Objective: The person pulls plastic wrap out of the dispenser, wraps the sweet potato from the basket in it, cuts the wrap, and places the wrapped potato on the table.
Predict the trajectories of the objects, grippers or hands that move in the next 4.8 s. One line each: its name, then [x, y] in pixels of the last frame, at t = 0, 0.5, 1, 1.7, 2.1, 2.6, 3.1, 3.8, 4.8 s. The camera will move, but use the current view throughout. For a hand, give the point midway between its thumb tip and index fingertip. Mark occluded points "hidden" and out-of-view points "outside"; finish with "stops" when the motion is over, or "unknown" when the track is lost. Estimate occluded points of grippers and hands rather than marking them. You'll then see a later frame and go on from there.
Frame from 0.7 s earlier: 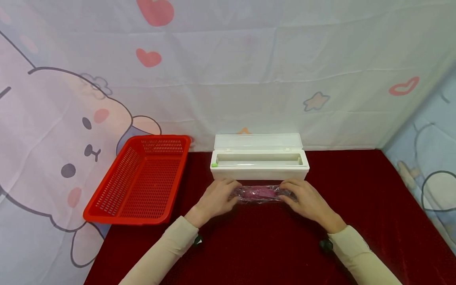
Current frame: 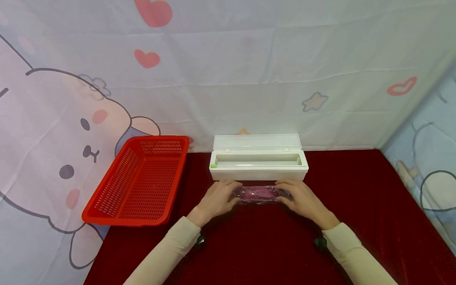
left hand: [238, 189] [239, 192] [238, 195] [239, 196] [238, 199] [239, 197] [240, 194] [240, 200] [240, 199]
right hand: [270, 190] [270, 193] [269, 196] [270, 196] [269, 195] [271, 198] [270, 192] [270, 198] [271, 200]

